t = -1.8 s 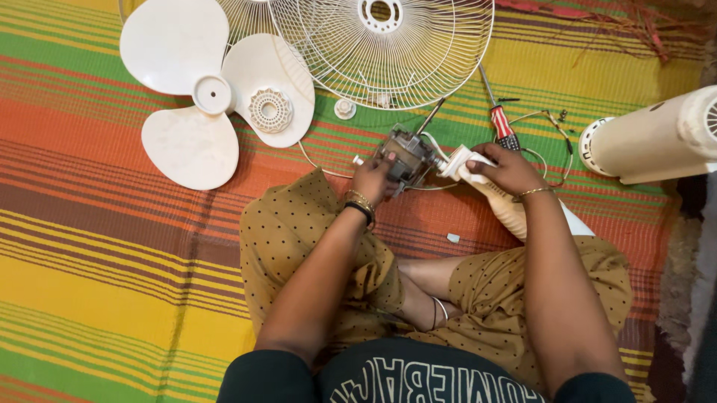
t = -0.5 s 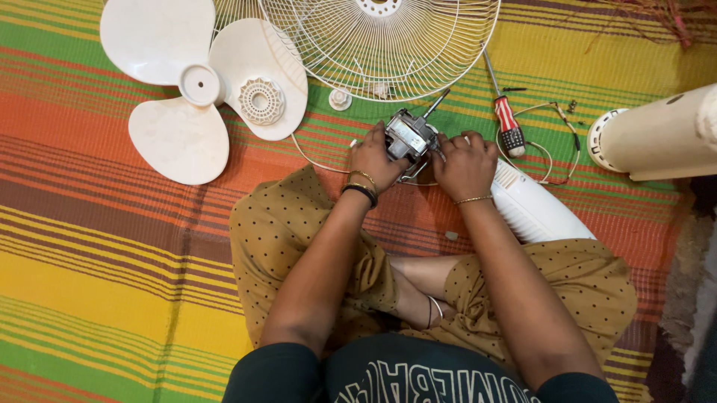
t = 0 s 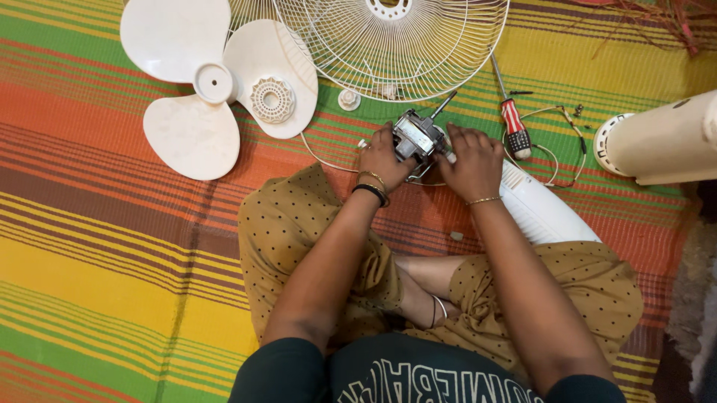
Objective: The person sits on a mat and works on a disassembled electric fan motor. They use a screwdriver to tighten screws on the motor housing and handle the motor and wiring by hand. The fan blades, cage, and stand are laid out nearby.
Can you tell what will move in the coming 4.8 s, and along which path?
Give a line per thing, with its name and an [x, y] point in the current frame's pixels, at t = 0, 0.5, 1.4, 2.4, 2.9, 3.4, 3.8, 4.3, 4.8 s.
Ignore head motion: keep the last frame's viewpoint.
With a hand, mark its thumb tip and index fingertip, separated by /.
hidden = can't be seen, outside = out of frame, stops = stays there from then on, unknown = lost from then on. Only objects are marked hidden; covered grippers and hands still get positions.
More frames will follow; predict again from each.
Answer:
grey metal fan motor: [417, 137] [412, 143] [403, 153] [435, 221] [435, 221] [435, 221] [435, 221] [435, 221] [441, 132]
white plastic fan neck: [538, 207] [560, 211] stops
left hand: [411, 161]/[387, 120] [402, 156]/[394, 128] [386, 189]/[407, 118] [398, 165]/[396, 127] [462, 271]/[479, 246] [481, 198]/[488, 148] [371, 87]/[363, 54] [394, 110]/[390, 91] [396, 122]/[393, 110]
right hand: [437, 157]/[450, 124] [423, 164]/[442, 132] [394, 189]/[440, 124] [670, 292]/[681, 286] outside [488, 248]/[490, 217] [703, 387]/[702, 343] [438, 205]/[453, 162] [438, 160]/[465, 99]

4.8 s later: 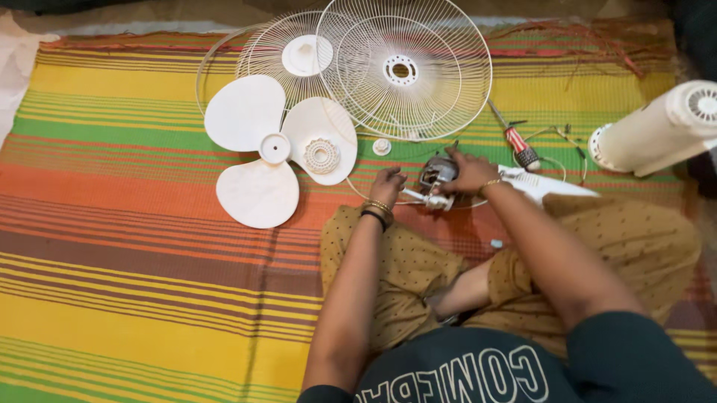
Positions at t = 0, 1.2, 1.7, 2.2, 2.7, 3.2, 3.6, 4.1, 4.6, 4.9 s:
grey metal fan motor: [438, 177] [448, 171] [443, 175] [440, 174] [444, 174] [440, 168] [445, 158] [443, 169] [435, 187] [429, 195]
white plastic fan neck: [543, 188] [564, 185] [555, 188] [556, 182] [553, 183] [553, 181] [567, 188] [562, 203] [560, 213] [527, 212]
left hand: [401, 176]/[397, 170] [447, 181]/[432, 166] [439, 171]/[428, 176] [436, 174]/[428, 171] [438, 189]/[423, 153] [419, 190]/[420, 178] [422, 196]/[411, 165] [420, 175]/[411, 164] [434, 186]/[412, 167] [429, 189]/[420, 176]
right hand: [439, 196]/[450, 150] [458, 181]/[447, 147] [444, 172]/[437, 153] [443, 174]/[436, 148] [448, 187]/[452, 142] [441, 172]/[454, 130] [436, 173]/[457, 135] [429, 207]/[436, 169] [424, 238]/[421, 211] [512, 137]/[502, 126]

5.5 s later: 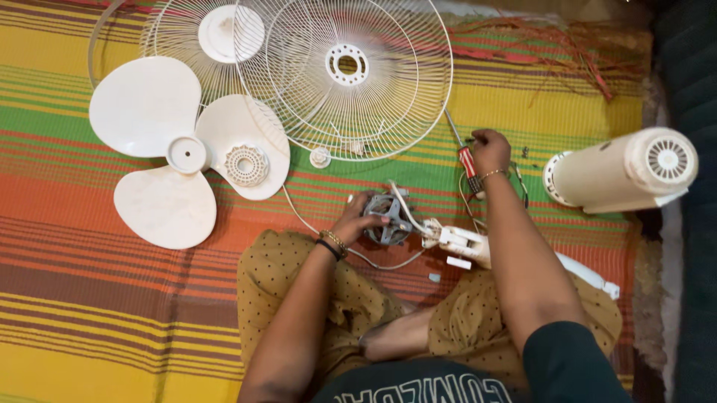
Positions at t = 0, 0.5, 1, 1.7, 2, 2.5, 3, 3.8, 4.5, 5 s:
long dark screw: [472, 139] [470, 125] [469, 105] [469, 104] [471, 106] [476, 111] [481, 117] [391, 197] [385, 201] [379, 207]
right hand: [476, 141]/[476, 134] [479, 127]/[478, 124] [475, 103]/[475, 90] [487, 118]/[477, 94] [476, 127]/[459, 95] [463, 122]/[456, 100] [479, 114]/[490, 115] [389, 199]/[389, 190] [387, 204]/[388, 197] [382, 208]/[384, 201]

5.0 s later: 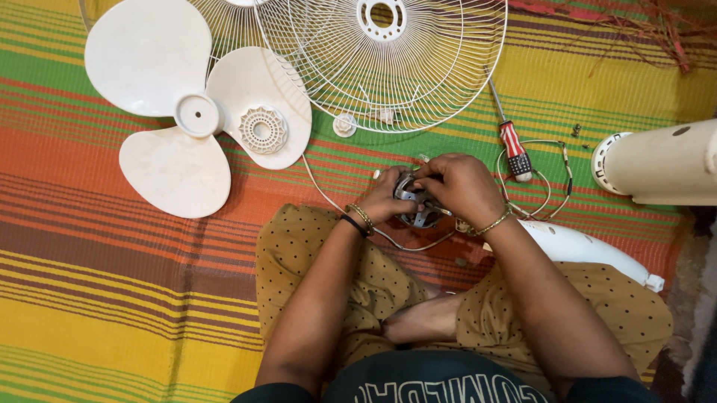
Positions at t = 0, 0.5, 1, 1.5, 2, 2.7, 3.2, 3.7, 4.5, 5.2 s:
left hand: [418, 209]/[408, 171] [417, 210]/[410, 172] [417, 209]/[409, 174] [420, 208]/[408, 171] [416, 206]/[407, 169] [415, 200]/[404, 167] [414, 200]/[406, 167] [413, 198]/[404, 166] [413, 196]/[403, 163] [410, 190]/[405, 158]
right hand: [421, 184]/[423, 177] [417, 180]/[428, 175] [409, 181]/[427, 176] [424, 187]/[424, 176] [412, 183]/[425, 177] [418, 180]/[417, 172] [407, 173]/[422, 173] [405, 172]/[419, 173] [412, 176]/[422, 165] [406, 169]/[418, 160]

